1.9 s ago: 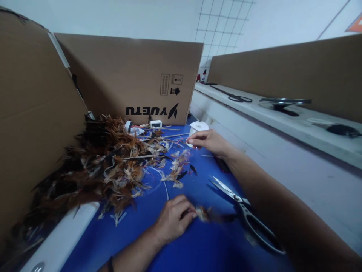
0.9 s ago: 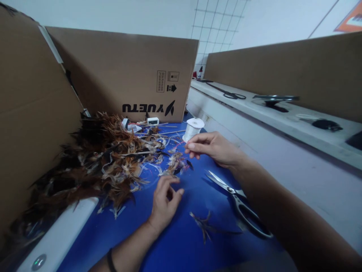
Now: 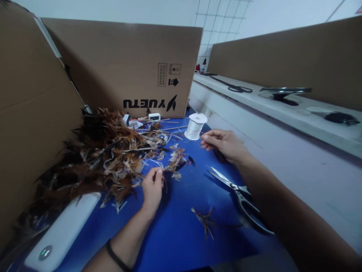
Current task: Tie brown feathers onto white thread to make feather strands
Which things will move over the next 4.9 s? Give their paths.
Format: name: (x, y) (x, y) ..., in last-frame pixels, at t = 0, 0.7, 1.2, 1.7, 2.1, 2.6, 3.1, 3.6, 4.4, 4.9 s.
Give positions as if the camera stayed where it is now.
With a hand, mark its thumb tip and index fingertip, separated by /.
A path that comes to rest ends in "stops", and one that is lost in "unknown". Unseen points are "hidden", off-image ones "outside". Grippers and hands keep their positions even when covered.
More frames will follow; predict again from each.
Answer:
brown and black feather bunch: (175, 160) (176, 161) (176, 162) (176, 161) (172, 155) (158, 148) (152, 146) (147, 146) (146, 147) (142, 147)
left hand: (161, 170)/(164, 172) (148, 165)/(147, 158) (162, 172)/(163, 166) (162, 172)/(163, 172) (156, 165)/(158, 165) (153, 163)/(152, 161) (152, 162)/(149, 159) (149, 162)/(146, 159) (148, 161)/(146, 161) (146, 160)/(147, 162)
right hand: (202, 137)/(203, 140) (172, 159)/(172, 160) (200, 134)/(200, 137) (212, 137)/(212, 140) (197, 157)/(194, 154) (178, 173)/(174, 175) (176, 164)/(173, 164) (165, 150)/(166, 147) (167, 158)/(165, 154) (167, 156)/(166, 158)

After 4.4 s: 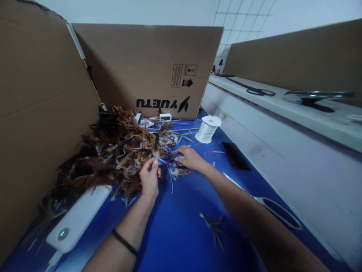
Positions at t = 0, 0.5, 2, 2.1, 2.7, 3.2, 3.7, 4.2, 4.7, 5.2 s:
brown and black feather bunch: (157, 146) (154, 146) (183, 160) (183, 161) (183, 161) (187, 166) (189, 168) stops
left hand: (158, 160)/(156, 160) (156, 159)/(157, 161) (175, 172)/(175, 174) (175, 173)/(176, 175) (174, 175)/(176, 175) (177, 178)/(180, 180) (177, 178)/(179, 177) (177, 180)/(178, 177) (176, 181)/(177, 177) (177, 177)/(173, 175)
right hand: (176, 159)/(175, 155) (177, 156)/(175, 158) (176, 168)/(181, 172) (177, 168)/(180, 171) (177, 167)/(181, 172) (181, 171)/(184, 176) (182, 173)/(184, 178) (183, 174)/(186, 178) (184, 174)/(187, 180) (181, 173)/(182, 178)

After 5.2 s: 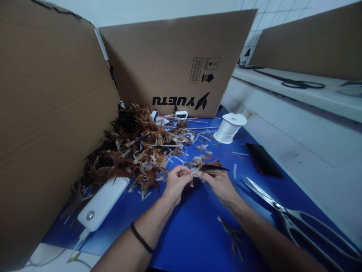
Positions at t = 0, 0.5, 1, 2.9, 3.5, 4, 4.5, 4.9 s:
brown and black feather bunch: (206, 168) (207, 169) (207, 169) (199, 164) stops
fluffy brown and white feather tuft: hidden hidden hidden hidden (120, 144) (127, 130) (183, 162) (186, 167)
left hand: (194, 176)/(190, 173) (196, 179)/(192, 176) (197, 179)/(192, 176) (203, 194)/(204, 183) unknown
right hand: (198, 172)/(199, 177) (200, 174)/(205, 181) (201, 174)/(205, 181) (132, 160)/(125, 164) (118, 149)/(123, 149) (126, 139)/(129, 139) (193, 170)/(192, 172) (202, 178)/(198, 178)

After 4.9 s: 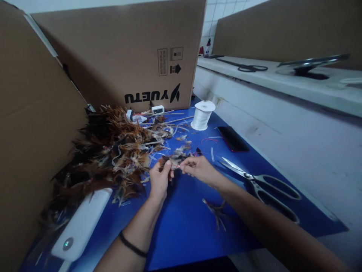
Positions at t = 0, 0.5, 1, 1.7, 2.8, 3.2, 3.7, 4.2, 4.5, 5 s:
left hand: (170, 161)/(172, 166) (171, 161)/(171, 168) (173, 162)/(173, 169) (178, 165)/(176, 175) (174, 164)/(174, 173) (176, 165)/(174, 174) (176, 165)/(175, 174) (177, 165)/(176, 172) (178, 167)/(176, 175) (180, 168)/(179, 176)

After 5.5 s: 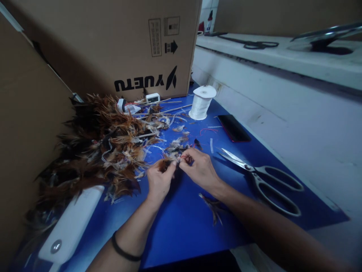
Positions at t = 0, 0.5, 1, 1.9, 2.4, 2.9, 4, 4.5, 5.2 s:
fluffy brown and white feather tuft: (167, 162) (161, 160) (133, 152) hidden hidden hidden hidden hidden hidden
short red thread piece: (179, 159) (189, 150) (196, 150) (202, 159) (191, 166) (187, 166) (189, 172) stops
left hand: (175, 162)/(174, 169) (169, 159)/(168, 167) (143, 149)/(141, 154) (170, 147)/(169, 148) (189, 169)/(189, 171) (185, 168)/(185, 170) (184, 174)/(188, 174) stops
right hand: (184, 160)/(182, 160) (194, 153)/(193, 153) (199, 150)/(203, 150) (204, 159)/(208, 158) (192, 167)/(197, 164) (190, 169)/(190, 161) (191, 173)/(189, 168) (193, 172)/(192, 166) (192, 174)/(193, 167)

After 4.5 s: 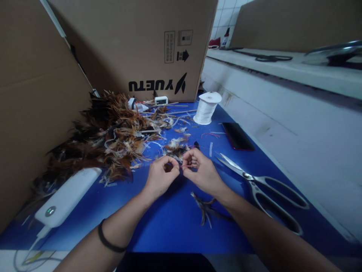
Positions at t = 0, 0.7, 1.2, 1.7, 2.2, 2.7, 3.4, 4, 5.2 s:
left hand: (178, 167)/(178, 168) (178, 168)/(181, 169) (178, 166)/(179, 165) (178, 167)/(178, 169) (179, 166)/(179, 168) (181, 165)/(180, 168) (176, 158)/(176, 164) (183, 164)/(182, 168) (182, 164)/(180, 171)

